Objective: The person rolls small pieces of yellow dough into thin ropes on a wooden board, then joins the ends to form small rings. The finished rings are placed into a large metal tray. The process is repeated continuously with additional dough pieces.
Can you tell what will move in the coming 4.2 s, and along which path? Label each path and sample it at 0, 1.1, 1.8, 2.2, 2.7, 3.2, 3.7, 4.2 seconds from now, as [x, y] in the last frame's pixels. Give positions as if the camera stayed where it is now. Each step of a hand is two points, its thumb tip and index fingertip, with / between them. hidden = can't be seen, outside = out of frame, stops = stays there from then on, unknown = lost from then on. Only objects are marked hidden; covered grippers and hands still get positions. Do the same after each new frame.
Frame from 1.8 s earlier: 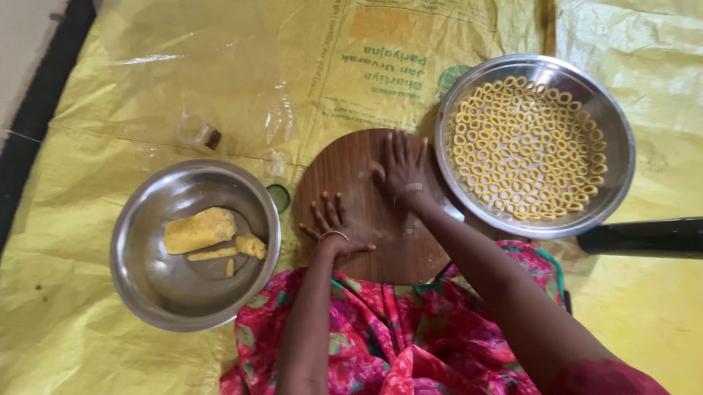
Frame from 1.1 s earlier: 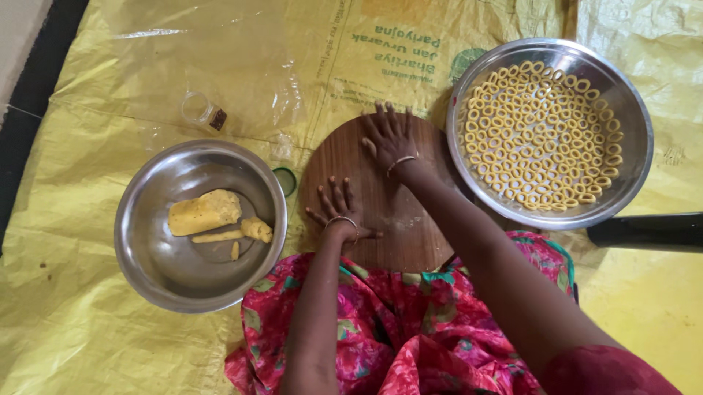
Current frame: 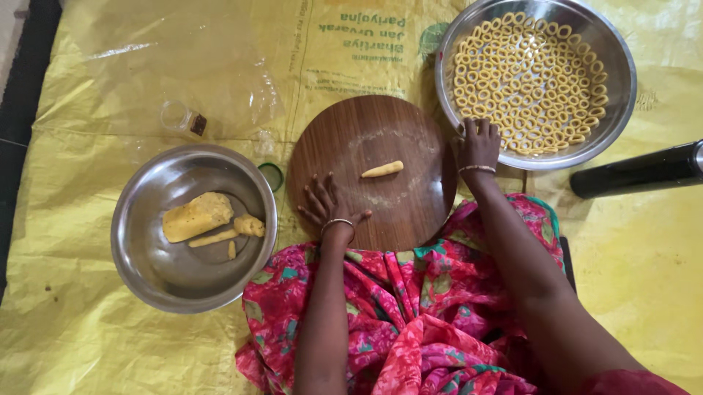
yellow dough rope: [382, 170] [380, 177] [378, 167] [371, 156] [382, 172] [373, 172] [368, 180] [383, 173]
large metal tray of dough rings: [535, 79] [536, 95] stops
left hand: [370, 216]/[327, 174] [374, 219]/[328, 174] [375, 224]/[329, 176] [377, 224]/[332, 176] [377, 221]/[333, 172] [355, 177]/[337, 161] [365, 179]/[360, 174] [359, 207]/[316, 170]
right hand: [458, 141]/[463, 126] [386, 207]/[391, 172] [371, 192]/[380, 154] [354, 161]/[363, 126] [372, 202]/[367, 173] [370, 179]/[364, 165] [377, 186]/[370, 170] [385, 195]/[394, 162]

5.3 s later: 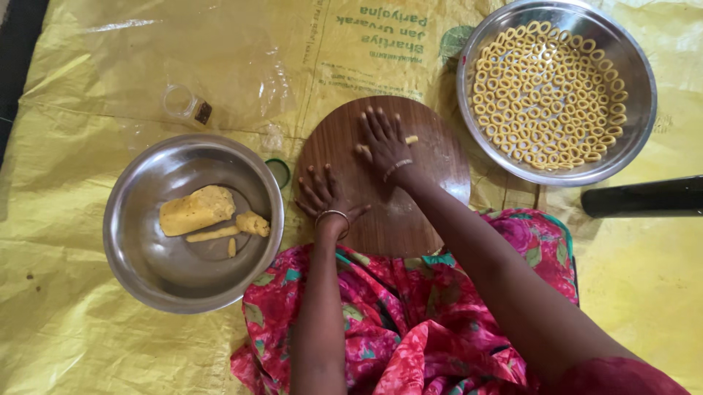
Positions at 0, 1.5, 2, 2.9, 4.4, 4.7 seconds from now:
yellow dough rope: [388, 144] [387, 172] [379, 155] [375, 154] [389, 171] [375, 142]
left hand: [370, 209]/[323, 164] [358, 185]/[327, 163] stops
right hand: [359, 146]/[364, 115] [357, 206]/[354, 175] [339, 164]/[339, 133] [341, 160]/[348, 124] [392, 190]/[401, 157] [373, 133]/[383, 103]

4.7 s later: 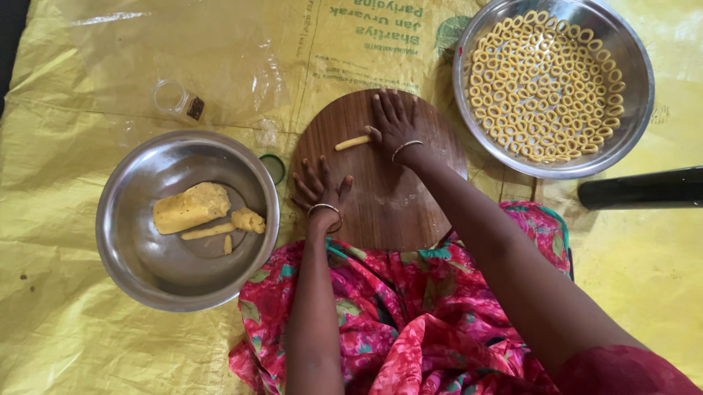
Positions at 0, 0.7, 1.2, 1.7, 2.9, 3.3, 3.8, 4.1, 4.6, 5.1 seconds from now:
yellow dough rope: [371, 137] [386, 156] [386, 158] [381, 144] [379, 146] [388, 168] [377, 155] [379, 170] [369, 144] [380, 170]
left hand: [353, 179]/[320, 156] [353, 179]/[322, 157] [353, 179]/[321, 157] [350, 175]/[322, 155] [346, 173]/[313, 155] [333, 164]/[309, 152] [328, 166]/[308, 154] [327, 166]/[307, 154] [333, 170]/[312, 154] [334, 169]/[313, 153]
right hand: [369, 128]/[379, 97] [373, 175]/[381, 138] [372, 184]/[378, 147] [341, 169]/[349, 128] [333, 171]/[329, 136] [353, 216]/[348, 184] [334, 187]/[329, 157] [362, 201]/[359, 170] [347, 151]/[356, 114] [392, 193]/[400, 156]

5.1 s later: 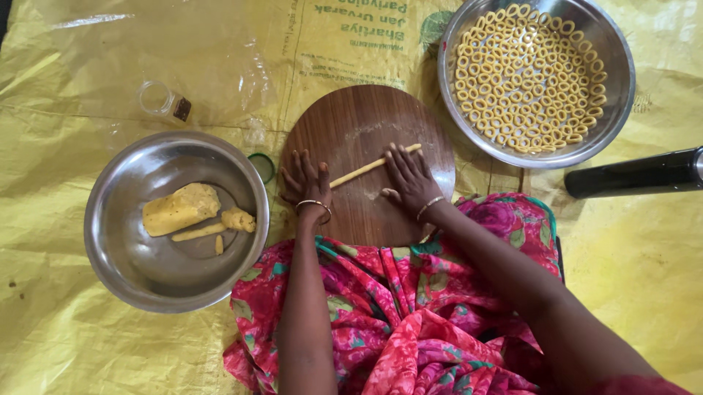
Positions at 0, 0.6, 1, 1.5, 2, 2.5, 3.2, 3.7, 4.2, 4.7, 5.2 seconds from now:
yellow dough rope: [371, 166] [369, 155] [373, 163] [378, 153] [373, 148] [381, 166] [375, 153] [379, 157] [370, 155] [364, 138] [371, 159]
left hand: [325, 166]/[303, 151] [326, 165]/[303, 150] [327, 164]/[301, 150] [325, 165]/[300, 150] [327, 164]/[301, 149] [326, 164]/[302, 150] [320, 164]/[302, 150] [295, 156]/[291, 144] [289, 157]/[287, 145] [312, 157]/[290, 143] [317, 155]/[290, 139]
right hand: [383, 189]/[391, 152] [381, 172]/[393, 133] [394, 167]/[405, 128] [396, 167]/[409, 125] [362, 162]/[374, 118] [382, 197]/[388, 156] [344, 182]/[353, 139] [334, 205]/[335, 166] [325, 206]/[322, 167] [307, 164]/[300, 136] [320, 207]/[313, 175]

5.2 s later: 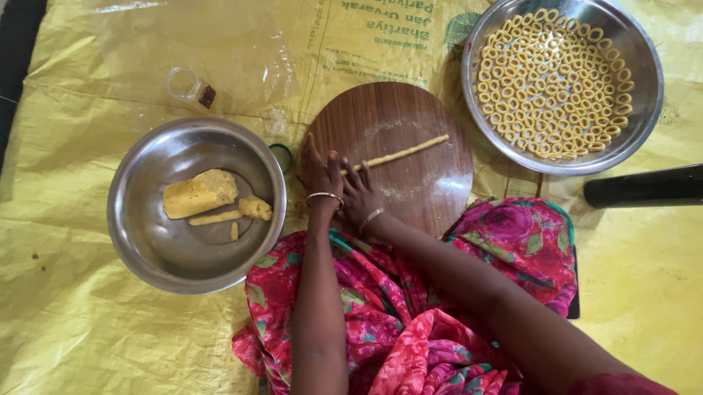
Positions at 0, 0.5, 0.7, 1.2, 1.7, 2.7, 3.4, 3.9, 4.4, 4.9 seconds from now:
yellow dough rope: [387, 158] [386, 156] [388, 165] [380, 143] [388, 163] [387, 154] [397, 163] [399, 166] [398, 168] [367, 182]
left hand: [334, 151]/[307, 135] [333, 153]/[307, 135] [334, 152]/[309, 134] [336, 154]/[309, 134] [342, 154]/[314, 133] [345, 158]/[315, 136] [359, 158]/[330, 134] [389, 188]/[389, 164] [405, 191]/[389, 161] [413, 191]/[396, 156]
right hand: [333, 204]/[327, 172] [332, 205]/[327, 173] [339, 216]/[335, 186] [334, 163]/[337, 128] [362, 207]/[368, 167] [375, 177]/[379, 140] [411, 180]/[405, 157] [401, 174]/[401, 162] [400, 179]/[401, 170] [387, 105]/[386, 100]

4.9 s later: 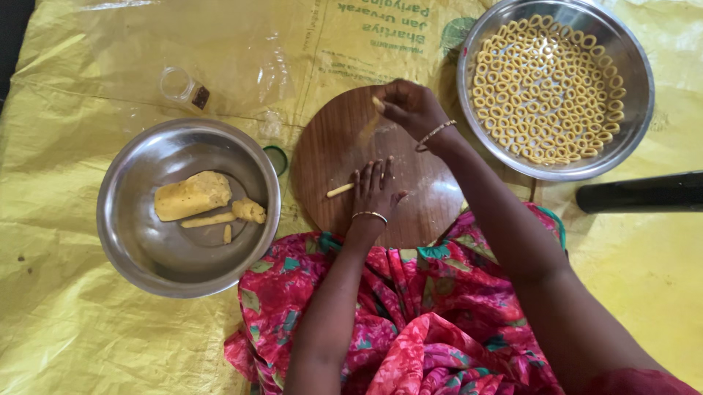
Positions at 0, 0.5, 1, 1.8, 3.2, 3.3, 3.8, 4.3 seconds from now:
yellow dough rope: [360, 183] [364, 185] [362, 179] [393, 162] [394, 163] [392, 163] [384, 152] [392, 160]
yellow dough rope: [371, 118] [359, 115] [353, 109] stops
left hand: [406, 193]/[389, 157] [387, 187]/[384, 165] [345, 171]/[335, 152] [359, 175]/[320, 150] stops
right hand: [380, 106]/[379, 101] [394, 112]/[391, 104] [381, 183]/[380, 170] [433, 155]/[432, 148] [427, 157]/[424, 142] [412, 170]/[418, 143] [377, 162]/[392, 123] [383, 190]/[393, 150]

